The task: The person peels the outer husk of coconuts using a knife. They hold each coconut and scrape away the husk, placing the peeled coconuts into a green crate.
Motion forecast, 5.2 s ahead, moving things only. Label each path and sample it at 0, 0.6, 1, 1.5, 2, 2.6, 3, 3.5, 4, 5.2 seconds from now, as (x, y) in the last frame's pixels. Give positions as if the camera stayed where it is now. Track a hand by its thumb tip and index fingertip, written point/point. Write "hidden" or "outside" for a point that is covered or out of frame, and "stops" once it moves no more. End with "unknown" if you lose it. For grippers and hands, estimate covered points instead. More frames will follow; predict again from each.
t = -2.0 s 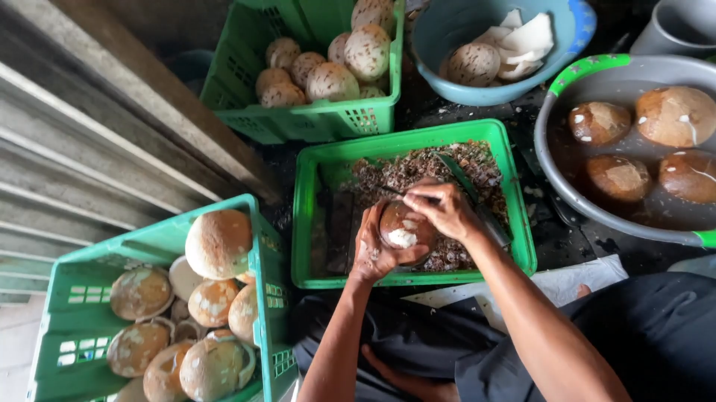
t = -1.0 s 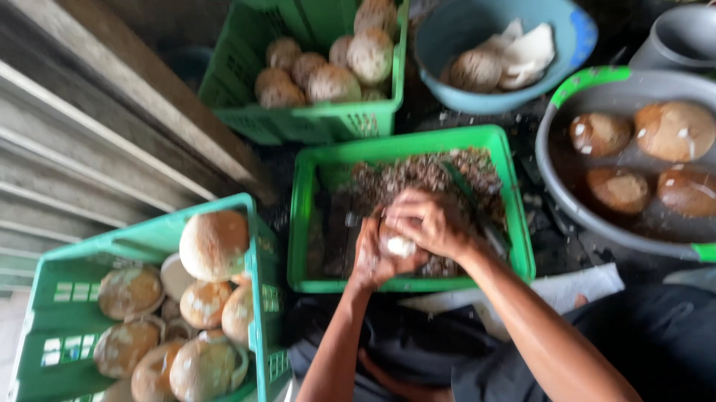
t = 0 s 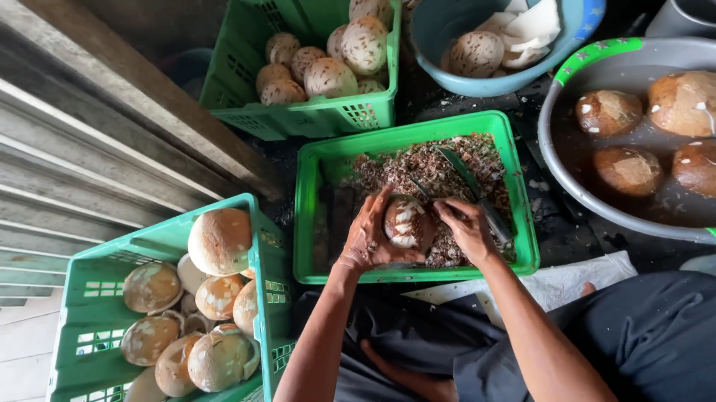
small black peeling knife: (428, 195) (392, 195) (375, 221) (423, 200) (379, 208) (372, 221) (451, 204) (378, 213) (393, 205) (384, 212)
left hand: (420, 261)/(391, 184) (428, 252)/(384, 200) (424, 238)/(379, 200) (424, 254)/(376, 206) (426, 248)/(382, 208) (412, 228)/(374, 201) (428, 262)/(381, 194) (422, 237)/(386, 199) (424, 237)/(385, 199) (418, 231)/(379, 197)
right hand: (437, 207)/(431, 206) (398, 200)/(396, 197) (384, 224)/(382, 219) (432, 208)/(427, 207) (393, 207)/(388, 207) (381, 224)/(379, 218) (448, 207)/(449, 203) (391, 221)/(389, 216) (401, 213)/(399, 209) (396, 218)/(392, 211)

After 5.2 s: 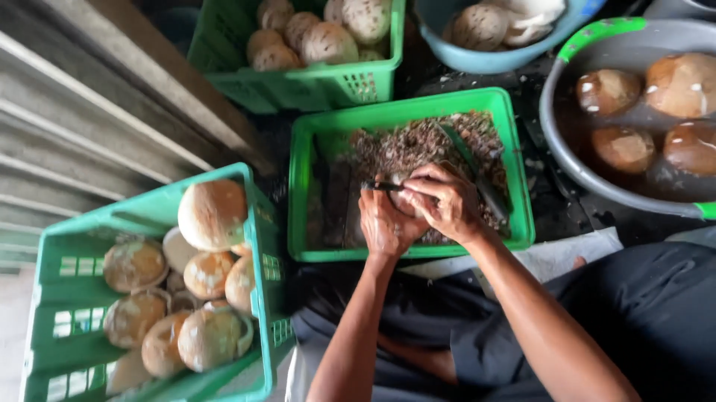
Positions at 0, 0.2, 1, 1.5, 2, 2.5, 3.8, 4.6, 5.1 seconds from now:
small black peeling knife: (394, 188) (392, 186) (408, 183) (419, 176) (439, 191) (422, 174) (411, 184) (399, 186) (406, 183)
left hand: (423, 209)/(385, 176) (430, 217)/(386, 177) (443, 226)/(388, 186) (436, 221)/(383, 182) (443, 237)/(385, 179) (437, 230)/(385, 184) (437, 227)/(387, 184) (434, 219)/(386, 182) (437, 216)/(386, 182)
right hand: (406, 194)/(401, 188) (406, 195)/(402, 189) (409, 188)/(408, 182) (420, 184)/(418, 180) (439, 195)/(438, 195) (421, 179)/(422, 176) (414, 194)/(410, 194) (406, 192)/(405, 189) (414, 190)/(409, 186)

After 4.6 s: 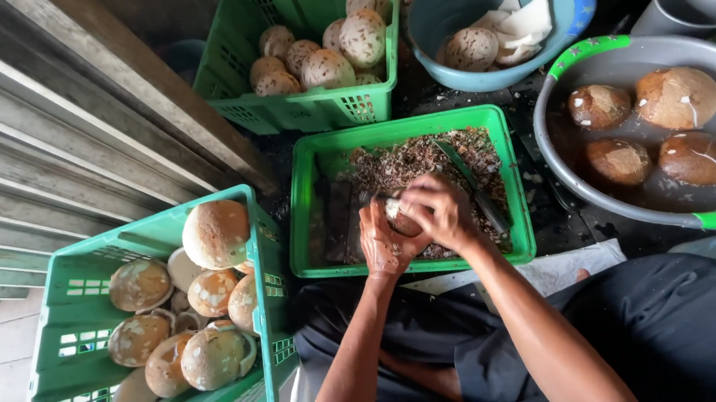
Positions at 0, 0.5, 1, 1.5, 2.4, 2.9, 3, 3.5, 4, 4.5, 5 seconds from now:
small black peeling knife: (396, 199) (402, 196) (415, 188) (396, 187) (443, 186) (392, 182) (376, 197) (396, 202) (414, 188) (444, 189) (432, 201)
left hand: (432, 230)/(383, 195) (435, 227)/(383, 195) (436, 239)/(383, 198) (432, 234)/(381, 198) (431, 244)/(384, 196) (431, 239)/(385, 195) (427, 236)/(388, 205) (429, 242)/(385, 198) (430, 232)/(384, 185) (433, 237)/(369, 184) (435, 241)/(384, 187)
right hand: (403, 204)/(402, 201) (410, 202)/(406, 198) (414, 190)/(413, 185) (402, 194)/(401, 191) (446, 190)/(444, 191) (392, 186)/(392, 186) (385, 199)/(386, 197) (400, 209)/(399, 203) (407, 192)/(410, 185) (444, 200)/(442, 199) (429, 210)/(425, 204)

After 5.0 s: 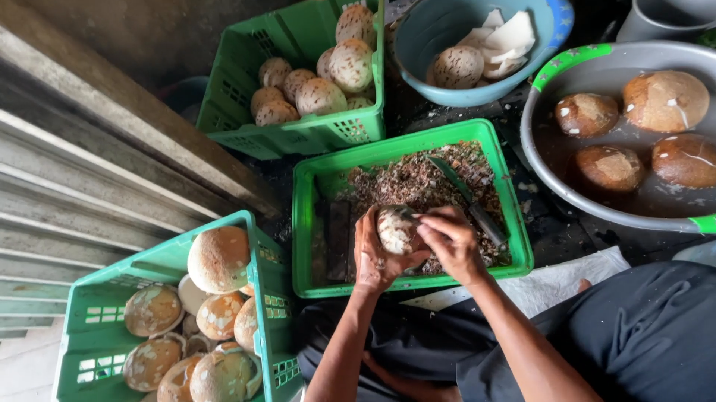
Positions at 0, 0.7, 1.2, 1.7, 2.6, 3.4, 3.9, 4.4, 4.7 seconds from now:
small black peeling knife: (423, 218) (402, 200) (405, 207) (396, 200) (433, 202) (372, 223) (400, 211) (399, 209) (434, 212)
right hand: (421, 227)/(417, 221) (405, 210)/(408, 205) (407, 219)/(405, 223) (396, 204)/(395, 202) (437, 212)/(435, 212) (384, 225)/(384, 223) (402, 216)/(400, 214) (403, 220)/(401, 215) (430, 216)/(429, 217)

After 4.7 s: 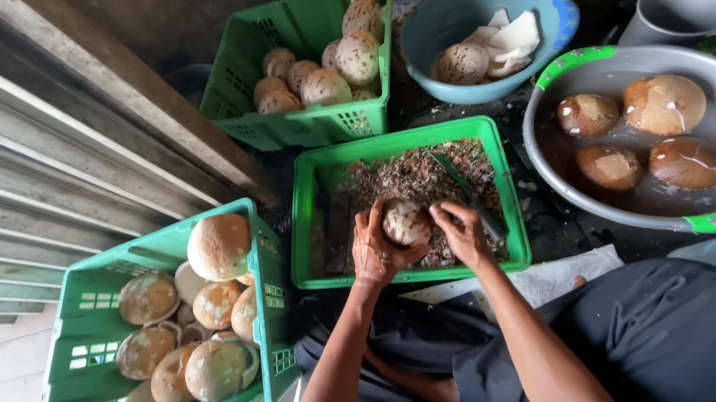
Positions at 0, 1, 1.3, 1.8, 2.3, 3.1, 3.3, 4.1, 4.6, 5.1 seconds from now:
small black peeling knife: (434, 208) (408, 192) (401, 207) (418, 188) (400, 198) (405, 209) (413, 208) (405, 198) (430, 206) (399, 201)
left hand: (426, 254)/(381, 199) (428, 249)/(381, 203) (428, 251)/(380, 208) (423, 249)/(377, 206) (429, 246)/(387, 201) (420, 239)/(383, 200) (424, 246)/(379, 204) (421, 240)/(381, 205) (408, 240)/(381, 204) (420, 241)/(379, 202)
right hand: (430, 212)/(428, 213) (410, 198)/(410, 194) (399, 211)/(399, 212) (418, 190)/(413, 192) (405, 202)/(404, 201) (405, 217)/(407, 212) (411, 215)/(410, 210) (404, 203)/(406, 198) (428, 205)/(426, 202) (400, 208)/(400, 209)

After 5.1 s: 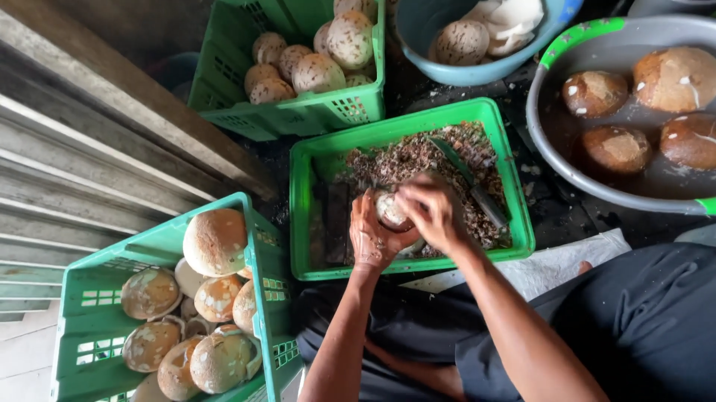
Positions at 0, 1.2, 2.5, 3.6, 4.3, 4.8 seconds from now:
small black peeling knife: (396, 190) (425, 196) (406, 179) (407, 202) (373, 198) (382, 196)
right hand: (397, 197)/(398, 198) (418, 193)/(416, 192) (412, 185)/(410, 182) (412, 212)/(410, 208) (382, 200)/(381, 198) (389, 201)/(390, 197)

